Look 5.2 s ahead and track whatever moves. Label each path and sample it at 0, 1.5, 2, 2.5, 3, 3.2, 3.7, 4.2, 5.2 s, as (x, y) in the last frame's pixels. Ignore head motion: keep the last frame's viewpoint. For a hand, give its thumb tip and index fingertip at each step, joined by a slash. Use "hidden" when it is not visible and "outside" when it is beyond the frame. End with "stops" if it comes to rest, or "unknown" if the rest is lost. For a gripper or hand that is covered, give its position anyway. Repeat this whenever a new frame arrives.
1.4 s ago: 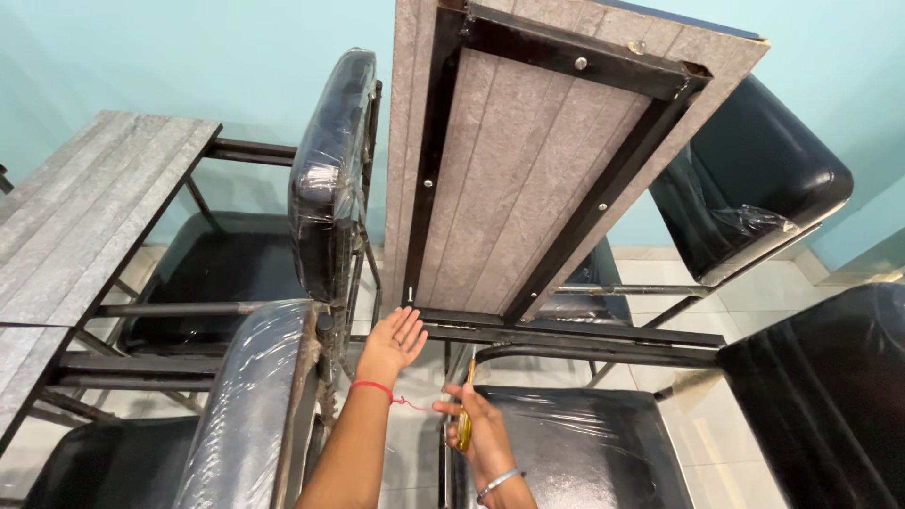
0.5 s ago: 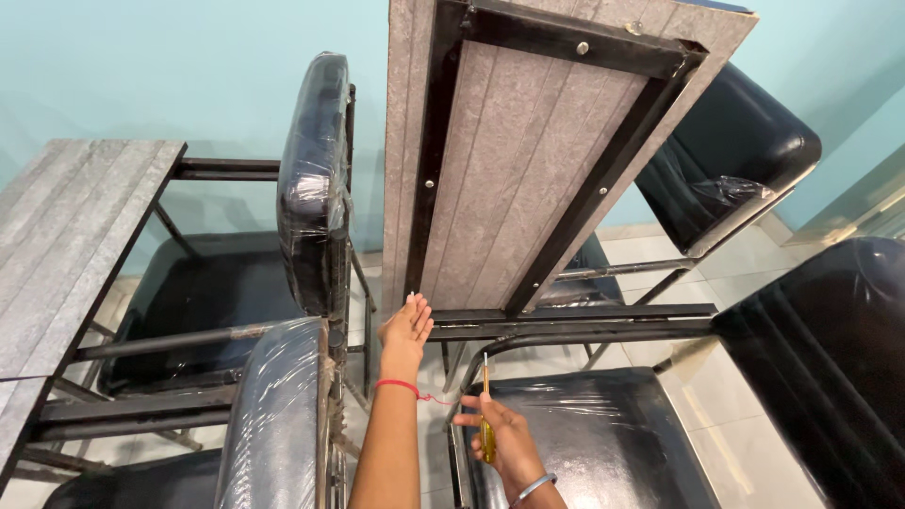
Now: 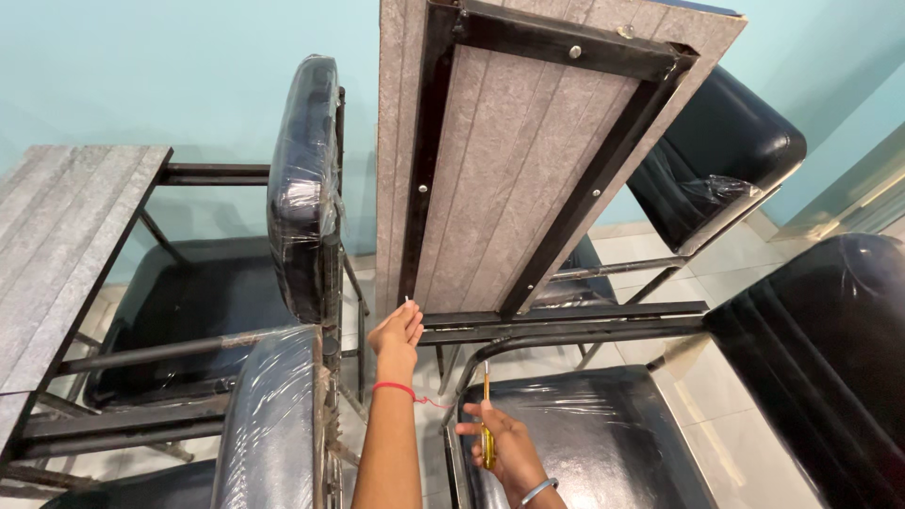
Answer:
yellow screwdriver: (486, 416) (464, 433) (464, 441) (469, 440) (470, 437) (471, 439) (464, 436) (420, 351) (413, 340)
left hand: (410, 304)/(410, 304) (410, 300)/(409, 303) (411, 300)/(409, 304) (413, 298)/(412, 299) (410, 298)/(408, 299) (412, 299)/(410, 298) (411, 299)/(409, 302) (391, 303)/(403, 307) (395, 303)/(403, 304)
right hand: (486, 404)/(467, 413) (461, 420)/(446, 429) (460, 427)/(446, 437) (464, 429)/(451, 439) (467, 426)/(452, 437) (469, 427)/(453, 439) (462, 436)/(449, 432) (419, 368)/(419, 359) (410, 359)/(419, 343)

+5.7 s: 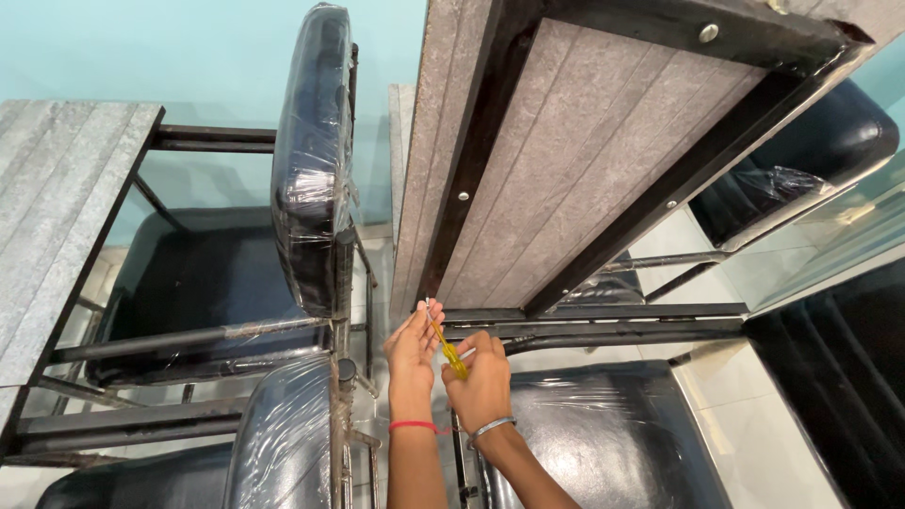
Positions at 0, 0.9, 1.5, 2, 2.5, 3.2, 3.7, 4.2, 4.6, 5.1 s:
left hand: (422, 304)/(430, 304) (424, 305)/(431, 302) (424, 305)/(432, 302) (424, 306)/(432, 303) (424, 306)/(432, 303) (420, 304)/(431, 301) (418, 313)/(434, 317) (419, 312)/(413, 306) (405, 335)/(409, 324) (393, 326)/(400, 315)
right hand: (450, 368)/(461, 352) (445, 367)/(459, 354) (448, 360)/(451, 353) (445, 357)/(447, 352) (446, 357)/(449, 350) (440, 356)/(446, 347) (446, 358)/(453, 348) (444, 358)/(446, 351) stops

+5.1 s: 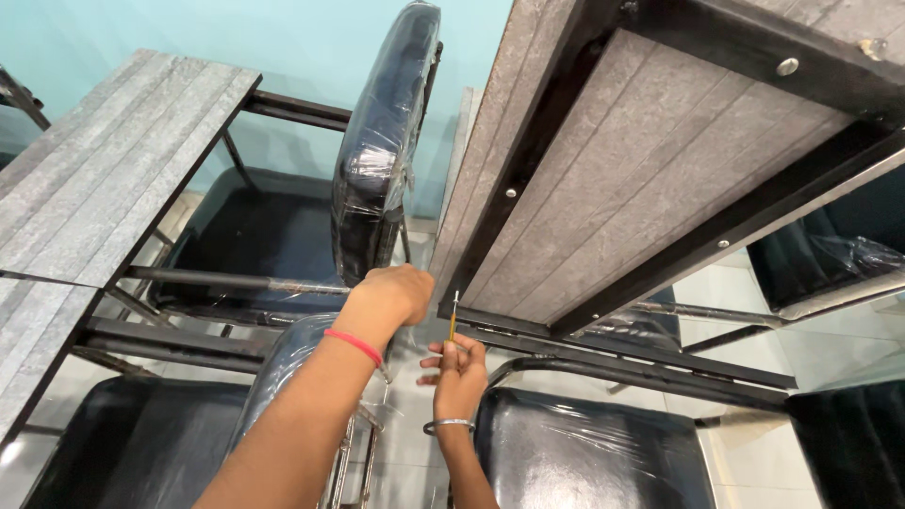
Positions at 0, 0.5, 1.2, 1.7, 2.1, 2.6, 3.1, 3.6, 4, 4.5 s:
yellow screwdriver: (451, 339) (467, 339) (453, 358) (449, 352) stops
right hand: (449, 346)/(451, 338) (461, 332)/(471, 335) (441, 370)/(457, 357) (435, 365)/(454, 350) (437, 364)/(457, 348) (436, 364)/(454, 349) (435, 364)/(454, 349) (436, 363)/(454, 348) (436, 361)/(456, 346) (447, 353)/(450, 348)

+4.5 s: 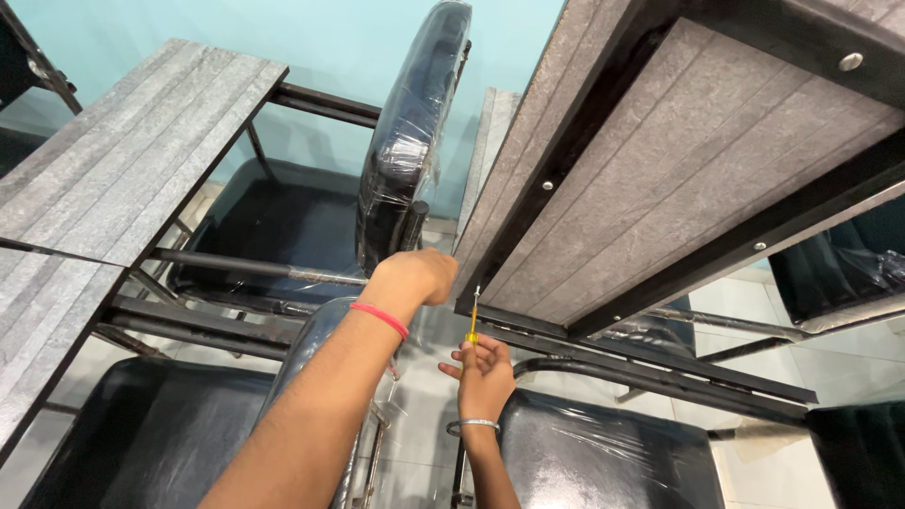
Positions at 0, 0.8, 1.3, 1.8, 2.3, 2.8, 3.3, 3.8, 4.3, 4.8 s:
left hand: (426, 289)/(437, 281) (425, 290)/(437, 283) (428, 293)/(438, 285) (426, 290)/(438, 282) (427, 289)/(438, 283) (429, 291)/(438, 284) (433, 294)/(439, 285) (439, 304)/(438, 287) stops
right hand: (469, 343)/(472, 339) (465, 335)/(465, 332) (498, 323)/(477, 323) (470, 337)/(476, 336) (471, 335)/(471, 336) (470, 329)/(469, 331) (473, 331)/(462, 327) (464, 324)/(460, 337) stops

